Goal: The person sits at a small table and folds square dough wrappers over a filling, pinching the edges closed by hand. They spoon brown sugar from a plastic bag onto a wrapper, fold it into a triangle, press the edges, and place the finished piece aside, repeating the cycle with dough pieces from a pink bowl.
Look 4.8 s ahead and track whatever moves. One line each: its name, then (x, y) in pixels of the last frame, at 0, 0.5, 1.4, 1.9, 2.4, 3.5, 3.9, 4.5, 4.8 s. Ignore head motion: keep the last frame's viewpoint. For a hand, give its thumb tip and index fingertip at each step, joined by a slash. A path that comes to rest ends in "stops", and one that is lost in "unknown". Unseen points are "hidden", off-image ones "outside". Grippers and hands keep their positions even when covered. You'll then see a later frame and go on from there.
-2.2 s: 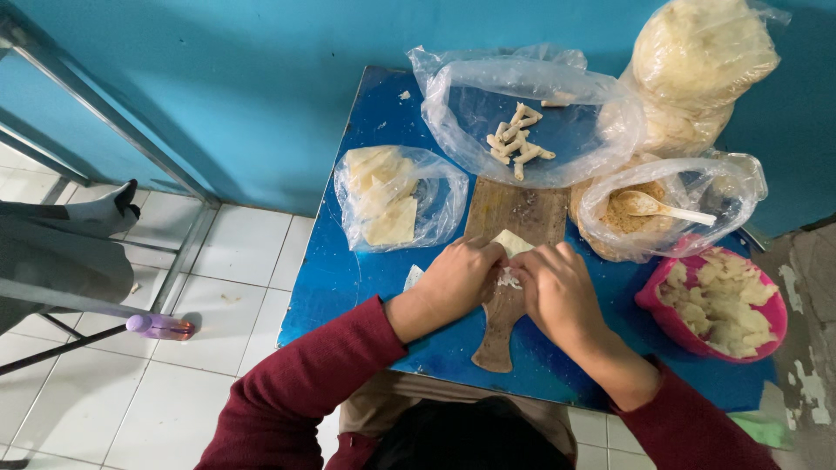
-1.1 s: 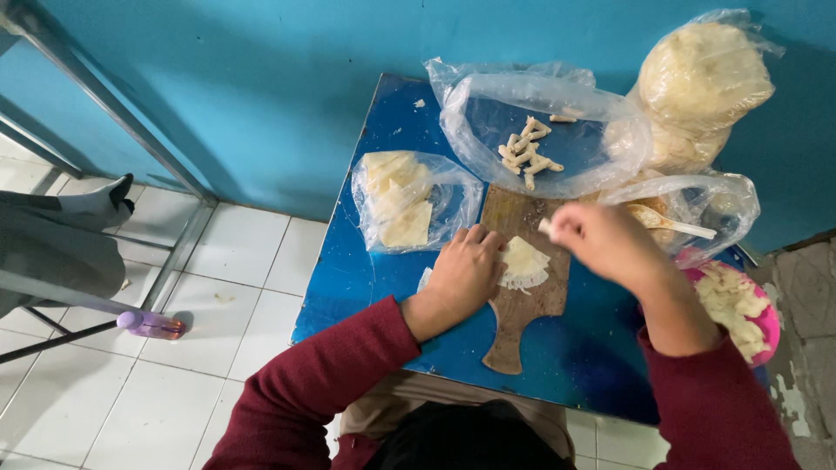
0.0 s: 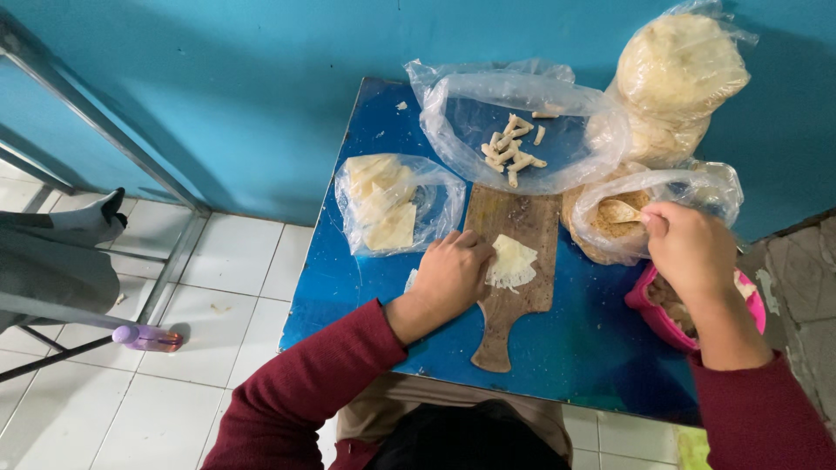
white plastic spoon: (635, 215) (658, 222) (520, 272) (648, 222) stops
left hand: (491, 262)/(489, 259) (492, 266)/(492, 254) (487, 273)/(476, 264) (489, 268)/(489, 259) (508, 280)/(510, 261) (496, 283)/(506, 260) (490, 286)/(500, 276) (496, 292)/(498, 271) (498, 284)/(496, 268)
right hand: (648, 216)/(646, 211) (695, 226)/(687, 219) (571, 296)/(550, 285) (657, 236)/(665, 220) (522, 280)/(532, 270) (509, 283)/(517, 269) (521, 294)/(514, 282) (514, 295)/(512, 281) (507, 292)/(512, 285)

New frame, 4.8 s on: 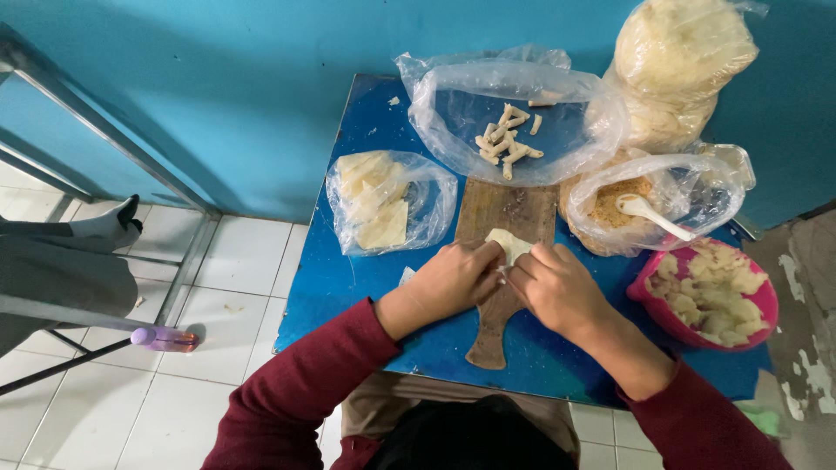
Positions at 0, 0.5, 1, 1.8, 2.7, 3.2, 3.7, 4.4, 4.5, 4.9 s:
pale dough wrapper: (508, 248) (506, 247) (505, 245) (509, 245) (505, 242) (506, 236) (501, 234) (529, 196) (530, 133) (530, 133)
left hand: (499, 278)/(496, 262) (497, 268)/(497, 262) (494, 259)/(495, 255) (495, 256)/(498, 256) (497, 253)/(498, 249) (498, 249)/(499, 243) (490, 248)/(484, 236) (496, 239)/(493, 230) (501, 236)/(495, 228) (501, 228)/(499, 222)
right hand: (509, 286)/(513, 279) (515, 278)/(517, 266) (513, 261)/(517, 260) (512, 268)/(510, 258) (505, 257)/(512, 255) (513, 252)/(518, 246) (524, 253)/(512, 237) (542, 198)/(534, 193) (571, 149)/(585, 122) (648, 219)/(663, 202)

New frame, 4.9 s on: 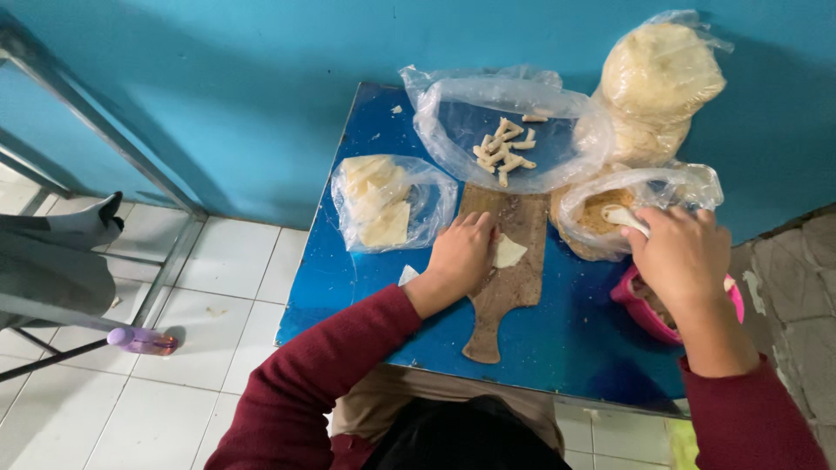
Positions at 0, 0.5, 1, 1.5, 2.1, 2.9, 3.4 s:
white plastic spoon: (631, 221) (620, 215) (614, 211) (621, 218) (558, 248) (616, 232) (625, 229)
left hand: (493, 236)/(490, 230) (494, 245)/(499, 228) (483, 247)/(476, 231) (480, 253)/(475, 244) (481, 248)/(478, 241) (489, 248)/(488, 237) (489, 247)/(495, 237)
right hand: (627, 232)/(641, 217) (633, 217)/(634, 211) (620, 209)/(624, 209) (639, 218)/(639, 216) (583, 247)/(580, 241) (638, 250)/(635, 249) (522, 260)/(526, 251)

